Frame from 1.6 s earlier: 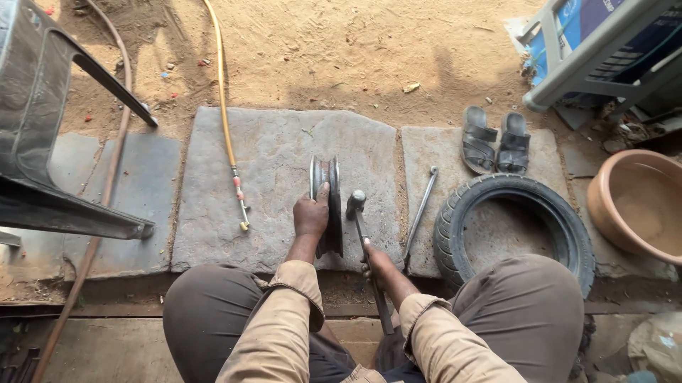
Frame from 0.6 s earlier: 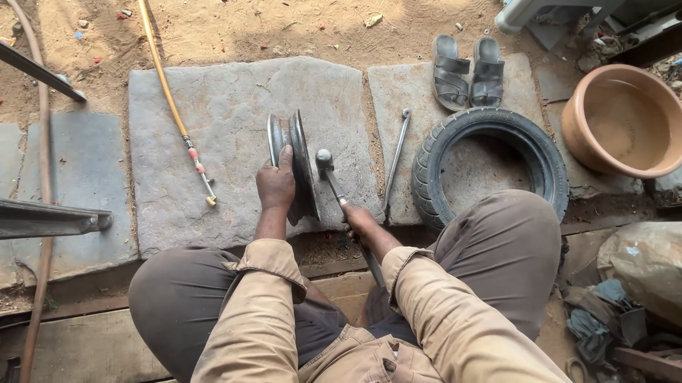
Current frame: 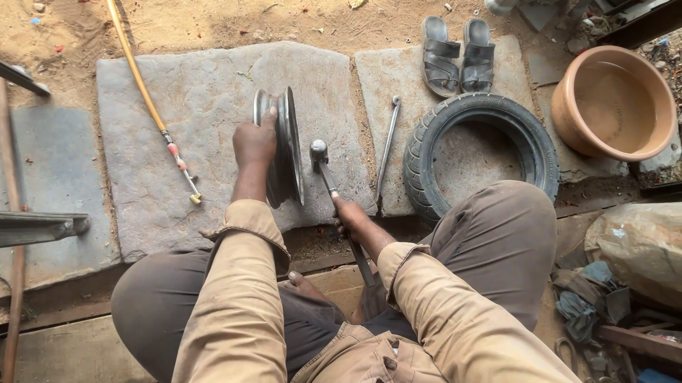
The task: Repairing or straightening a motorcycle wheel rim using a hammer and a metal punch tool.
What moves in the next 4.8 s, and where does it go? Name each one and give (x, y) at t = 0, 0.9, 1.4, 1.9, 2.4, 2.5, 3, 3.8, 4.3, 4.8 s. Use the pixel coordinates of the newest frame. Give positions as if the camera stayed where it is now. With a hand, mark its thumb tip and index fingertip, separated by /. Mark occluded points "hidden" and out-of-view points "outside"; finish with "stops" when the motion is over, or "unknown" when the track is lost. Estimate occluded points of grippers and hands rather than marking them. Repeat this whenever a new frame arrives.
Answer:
steel hammer: (330, 186) (326, 176) (335, 165) (314, 194) (327, 193) (327, 189) (322, 198) (321, 190) (324, 184) (336, 185)
left hand: (274, 108)/(265, 130) (277, 118)/(271, 144) (282, 119)/(271, 149) (282, 119)/(272, 147) (281, 120)/(273, 151) (282, 119)/(273, 152) (278, 118)/(277, 150) (275, 117)/(270, 149) (274, 114)/(273, 144) (273, 133)/(271, 167)
right hand: (335, 196)/(335, 215) (329, 186)/(329, 208) (338, 175)/(335, 198) (316, 198)/(324, 221) (329, 198)/(333, 222) (331, 195)/(329, 214) (323, 202)/(328, 222) (325, 195)/(327, 219) (327, 187)/(329, 209) (337, 183)/(335, 205)

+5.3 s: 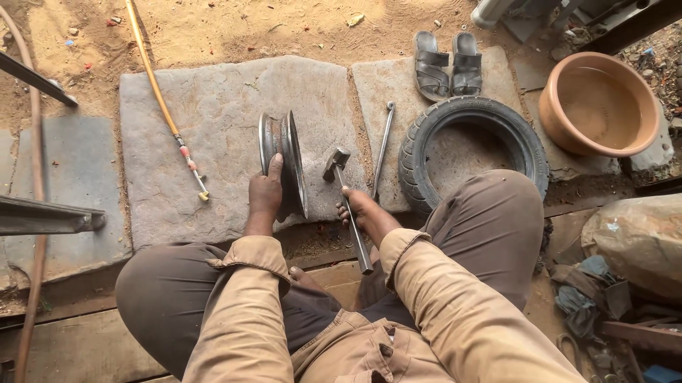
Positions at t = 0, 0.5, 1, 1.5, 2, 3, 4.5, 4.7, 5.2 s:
metal wheel rim: (285, 165) (282, 163) (283, 152) (282, 141) (283, 172) (280, 147) (283, 175) stops
left hand: (280, 156)/(282, 178) (263, 148)/(267, 154) (274, 150)/(268, 151) (281, 165)/(279, 174) (270, 147)/(273, 154) (282, 159)/(278, 156) (276, 158)/(285, 155) (280, 161)/(289, 160) (292, 166)/(292, 162)

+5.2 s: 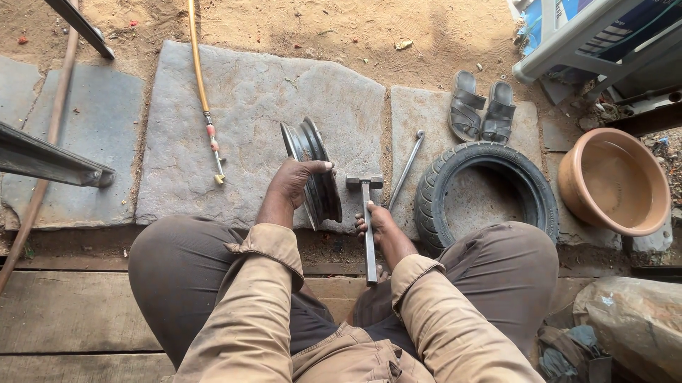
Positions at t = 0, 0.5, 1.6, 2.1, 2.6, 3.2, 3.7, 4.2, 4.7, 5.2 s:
metal wheel rim: (315, 174) (315, 174) (314, 169) (315, 167) (316, 165) (317, 165) (317, 164) (317, 167) (316, 159) (317, 154)
steel hammer: (367, 210) (367, 211) (366, 212) (364, 212) (364, 209) (366, 209) (367, 209) (367, 210) (368, 209) (375, 197)
left hand: (328, 166)/(328, 162) (329, 166)/(326, 161) (322, 157)/(317, 149) (326, 154)/(315, 148) (327, 150)/(309, 146) (331, 167)/(312, 141) (327, 152)/(315, 147) (328, 156)/(314, 150) (332, 157)/(316, 149) (317, 145)/(321, 146)

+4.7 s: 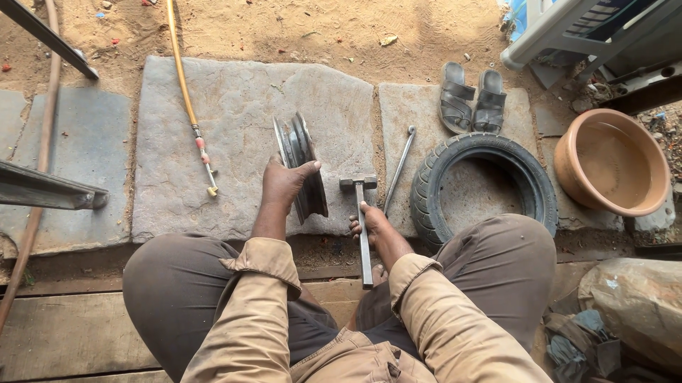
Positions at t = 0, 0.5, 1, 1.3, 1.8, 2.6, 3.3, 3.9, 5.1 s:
metal wheel rim: (303, 167) (304, 161) (303, 162) (305, 160) (305, 165) (304, 160) (308, 163) (310, 159) (317, 163)
steel hammer: (361, 212) (367, 200) (368, 173) (364, 176) (361, 180) (373, 165) (372, 174) stops
left hand: (319, 164)/(302, 156) (303, 152)/(308, 152) (276, 139)/(309, 141) (282, 141)/(311, 148) (284, 142)/(309, 156) (282, 141)/(303, 148) (288, 143)/(311, 161) (290, 143)/(316, 162) (298, 146)/(322, 162)
right hand: (364, 202)/(352, 218) (356, 204)/(358, 209) (360, 206)/(365, 203) (357, 211)/(362, 210) (352, 209)/(356, 204) (362, 202)/(366, 200) (361, 214)/(364, 212) (357, 210)/(362, 207) (371, 212)/(371, 209)

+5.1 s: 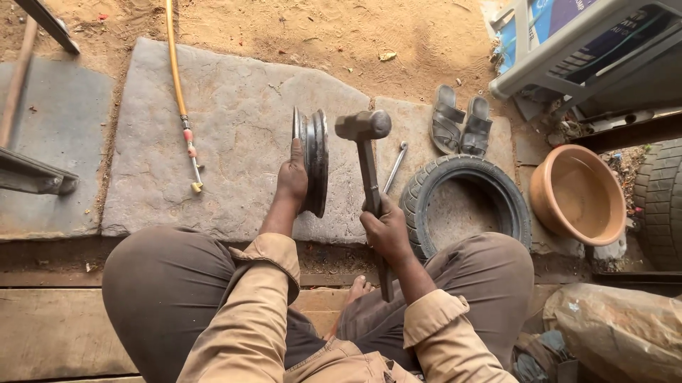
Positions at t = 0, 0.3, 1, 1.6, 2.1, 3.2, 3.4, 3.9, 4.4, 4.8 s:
metal wheel rim: (311, 162) (316, 164) (311, 186) (314, 155) (308, 169) (305, 157) (305, 165) (294, 174) (290, 168) (295, 171)
steel hammer: (370, 179) (363, 201) (351, 222) (359, 221) (357, 221) (352, 227) (351, 228) (342, 220) (323, 224) (316, 222)
left hand: (296, 143)/(315, 161) (298, 143)/(315, 157) (316, 161)/(316, 169) (311, 152)/(306, 162) (313, 159)/(304, 164) (301, 144)/(293, 166) (310, 145)/(295, 155) (284, 143)/(279, 152) (275, 138)/(271, 153) (290, 144)/(278, 154)
right hand: (363, 214)/(363, 211) (356, 216)/(356, 213) (344, 227)/(348, 229) (353, 218)/(356, 226) (354, 217)/(353, 223) (346, 221)/(345, 225) (343, 218)/(346, 222) (334, 232)/(336, 234) (317, 236)/(321, 232) (310, 229)/(315, 237)

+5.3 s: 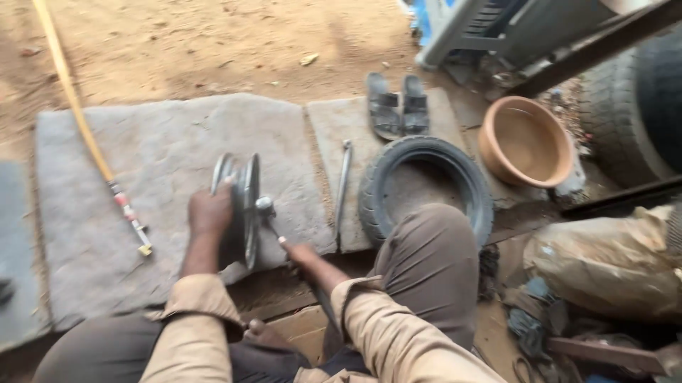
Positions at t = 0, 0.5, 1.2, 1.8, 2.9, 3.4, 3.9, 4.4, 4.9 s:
metal wheel rim: (239, 210) (241, 205) (241, 212) (238, 210) (218, 207) (224, 208) (227, 210) stops
steel hammer: (281, 239) (292, 233) (326, 217) stops
long metal punch bar: (342, 191) (342, 191) (342, 191) (349, 182) (276, 243) (273, 239) stops
left hand: (229, 179)/(219, 198) (231, 173)/(224, 187) (233, 186)/(229, 200) (228, 186)/(231, 201) (172, 189)/(187, 191) (185, 193)/(200, 196) (191, 202)/(203, 207) (186, 206)/(193, 209) (190, 205)/(195, 211)
right hand: (281, 240)/(288, 261) (291, 234)/(296, 256) (336, 229)/(339, 221) (342, 221)/(350, 221) (284, 262)/(290, 251) (284, 260)/(290, 251) (285, 258)/(289, 259) (284, 257)/(289, 258) (298, 230)/(306, 229)

